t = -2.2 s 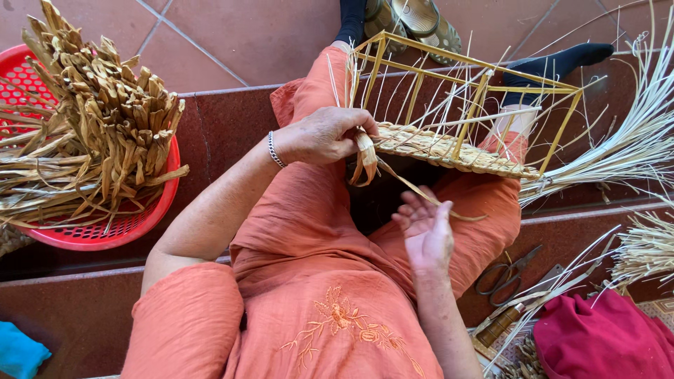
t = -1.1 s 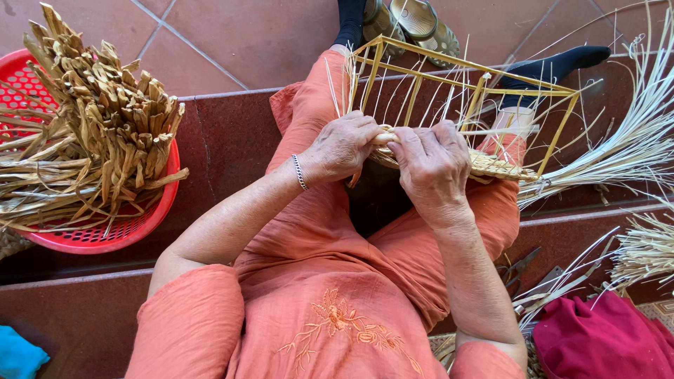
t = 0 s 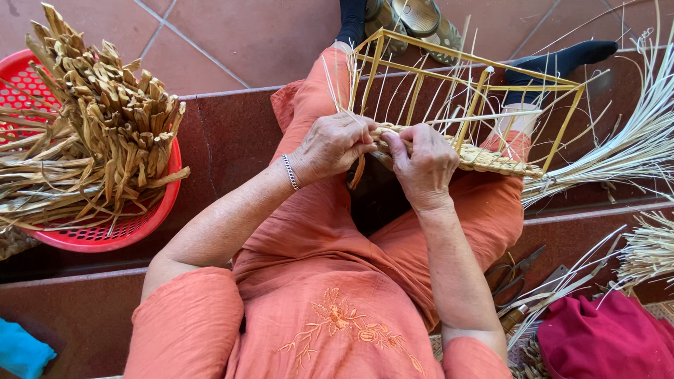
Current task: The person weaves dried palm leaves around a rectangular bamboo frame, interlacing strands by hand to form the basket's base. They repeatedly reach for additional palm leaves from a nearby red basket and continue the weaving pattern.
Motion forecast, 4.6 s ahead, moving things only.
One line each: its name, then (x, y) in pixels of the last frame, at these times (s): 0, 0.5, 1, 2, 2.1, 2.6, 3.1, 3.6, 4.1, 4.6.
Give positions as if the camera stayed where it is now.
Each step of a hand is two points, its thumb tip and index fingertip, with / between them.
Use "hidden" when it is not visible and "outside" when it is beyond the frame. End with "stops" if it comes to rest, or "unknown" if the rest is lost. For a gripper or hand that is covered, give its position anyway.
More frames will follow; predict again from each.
left hand: (374, 147)/(365, 139) (385, 131)/(376, 125) (383, 129)/(376, 127) (392, 145)/(400, 132) (392, 143)/(402, 129) (401, 147)/(408, 124) (395, 151)/(412, 128) (381, 154)/(381, 150) (394, 123)/(382, 120) (389, 122)/(377, 122)
right hand: (384, 134)/(402, 138) (390, 153)/(406, 161) (376, 164)/(381, 148) (411, 145)/(422, 133) (425, 143)/(429, 130) (417, 145)/(420, 139) (430, 153)/(438, 154) (400, 138)/(423, 146) (404, 151)/(425, 160) (401, 162)/(408, 160)

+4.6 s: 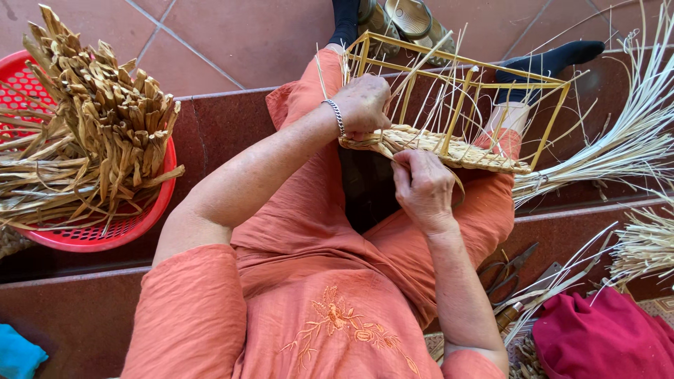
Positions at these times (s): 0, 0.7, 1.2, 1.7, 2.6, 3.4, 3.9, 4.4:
rectangular basket frame with woven base: (453, 106) (439, 81) (436, 86) (434, 107) (448, 113) stops
long dried palm leaf strip: hidden hidden hidden (248, 186) (464, 191) (460, 184) (476, 191) (451, 191)
left hand: (383, 122)/(372, 122) (365, 62)/(365, 65) (181, 161)/(172, 148) (342, 194)/(330, 187) (374, 146)/(374, 141) (381, 132)/(382, 107) (374, 156)/(401, 143) (404, 154)/(398, 147)
right hand: (396, 161)/(402, 159) (397, 130)/(394, 113) (400, 132)/(397, 117) (357, 192)/(352, 177) (398, 158)/(405, 158) (375, 175)/(397, 175) (429, 155)/(436, 150) (434, 164)/(431, 164)

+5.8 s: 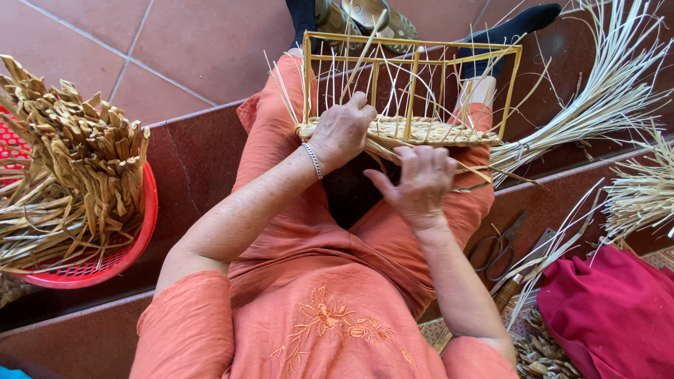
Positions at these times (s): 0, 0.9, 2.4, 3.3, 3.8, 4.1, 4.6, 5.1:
left hand: (362, 123)/(364, 120) (374, 162)/(378, 139) (386, 141)/(375, 132) (378, 139)/(374, 130) (379, 123)/(374, 119) (378, 121)/(372, 86) (380, 117)/(374, 95) (381, 104)/(372, 107)
right hand: (369, 171)/(403, 155) (392, 130)/(401, 119) (395, 127)/(410, 125) (409, 134)/(421, 130) (386, 135)/(409, 140) (416, 153)/(424, 156) (472, 170)/(498, 177) (482, 180)/(503, 171)

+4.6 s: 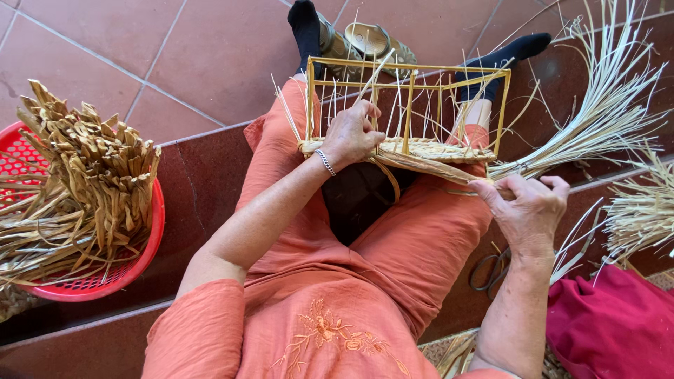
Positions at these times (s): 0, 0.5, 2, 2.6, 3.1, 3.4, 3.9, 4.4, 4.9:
right hand: (472, 188)/(497, 194) (483, 198)/(503, 189) (459, 154)/(461, 126) (499, 128)/(514, 106) (486, 109)/(513, 91) (472, 156)/(467, 157) (435, 142)/(433, 141) (444, 153)/(445, 153) (464, 146)/(468, 132)

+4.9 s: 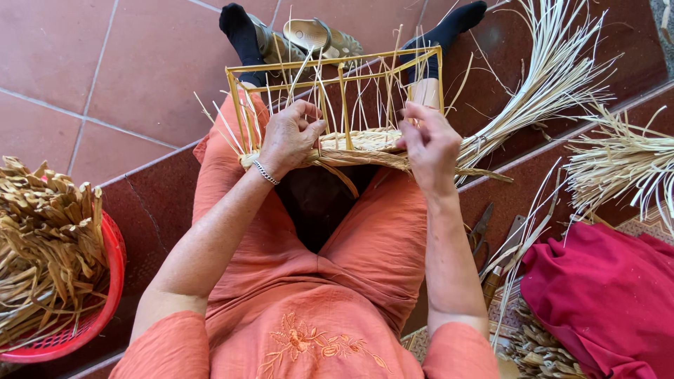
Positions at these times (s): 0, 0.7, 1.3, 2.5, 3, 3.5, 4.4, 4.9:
left hand: (324, 123)/(317, 117) (327, 124)/(323, 121) (324, 129)/(310, 118) (337, 171)/(346, 147) (332, 138)/(332, 137) (336, 137)/(329, 137) (336, 133)/(328, 107) (331, 141)/(343, 134)
right hand: (406, 125)/(407, 111) (367, 115)/(363, 123) (339, 184)/(357, 173) (348, 135)/(346, 132) (374, 142)/(385, 138) (363, 136)/(373, 135) (414, 161)/(430, 155) (387, 180)/(387, 164)

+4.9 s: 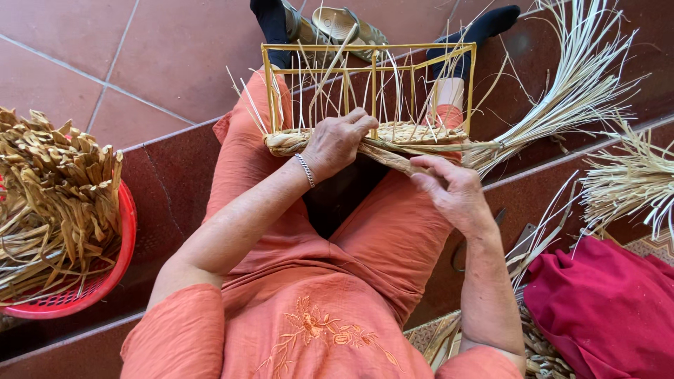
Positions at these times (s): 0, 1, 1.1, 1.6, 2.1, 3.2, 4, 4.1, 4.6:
rectangular basket frame with woven base: (368, 99) (371, 98) (371, 99) (371, 97) (370, 91) (374, 79) (360, 86) (353, 92) (355, 94)
left hand: (359, 133)/(372, 127) (368, 119)/(362, 118) (368, 134)/(363, 129) (357, 143)/(366, 118) (358, 140)/(373, 126) (293, 134)/(289, 119) (256, 102)/(264, 106) (250, 98)/(258, 103) (254, 97)/(247, 78)
right hand: (414, 177)/(415, 161) (379, 108)/(372, 99) (374, 110)/(366, 91) (402, 111)/(397, 106) (417, 164)/(419, 157) (528, 142)/(513, 141) (464, 143)/(460, 141) (452, 152)/(448, 155) (414, 166)/(426, 172)

